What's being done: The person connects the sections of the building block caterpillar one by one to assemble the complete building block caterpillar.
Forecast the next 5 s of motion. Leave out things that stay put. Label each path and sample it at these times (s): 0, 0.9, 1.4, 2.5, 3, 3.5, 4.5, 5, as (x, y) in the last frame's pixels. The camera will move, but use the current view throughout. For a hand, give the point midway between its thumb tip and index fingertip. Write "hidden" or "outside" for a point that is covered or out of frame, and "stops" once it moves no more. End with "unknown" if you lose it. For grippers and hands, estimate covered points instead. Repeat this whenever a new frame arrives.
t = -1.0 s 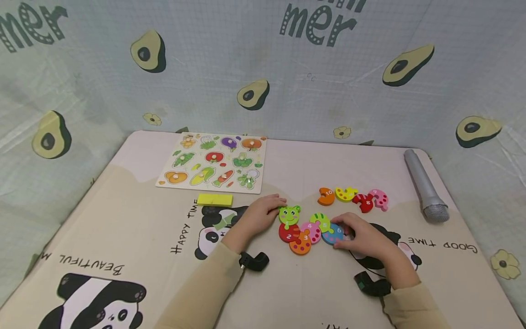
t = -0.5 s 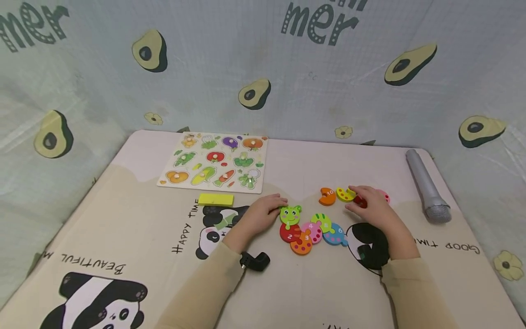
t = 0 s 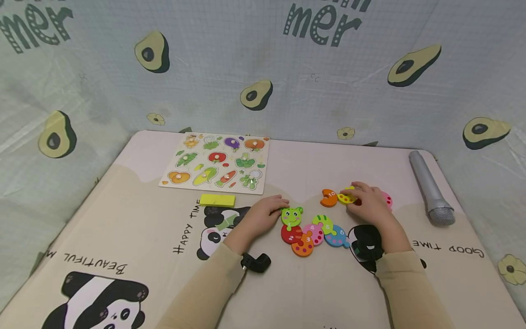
yellow caterpillar block: (348, 196) (350, 195) (357, 217) (351, 243) stops
right hand: (342, 197) (341, 193) (346, 216) (338, 243) (338, 245) (340, 245) (366, 208) (357, 211)

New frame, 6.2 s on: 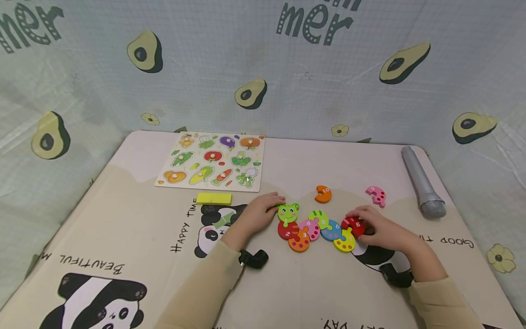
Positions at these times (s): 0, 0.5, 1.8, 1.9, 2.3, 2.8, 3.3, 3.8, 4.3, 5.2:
pink caterpillar block: (376, 196) (376, 196) (376, 196) (379, 198) (377, 194) (374, 195) (364, 204) (361, 215) stops
right hand: (349, 229) (348, 228) (362, 205) (365, 200) (368, 193) (368, 193) (358, 203) (354, 214) stops

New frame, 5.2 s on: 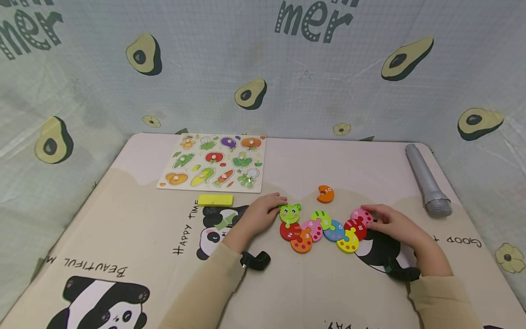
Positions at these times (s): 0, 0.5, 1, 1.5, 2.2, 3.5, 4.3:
orange caterpillar tail block: (326, 194) (326, 194) (326, 194) (325, 194) (326, 191) (379, 227) (378, 228)
right hand: (360, 215) (359, 216) (350, 200) (319, 191) (319, 191) (371, 226) (369, 228)

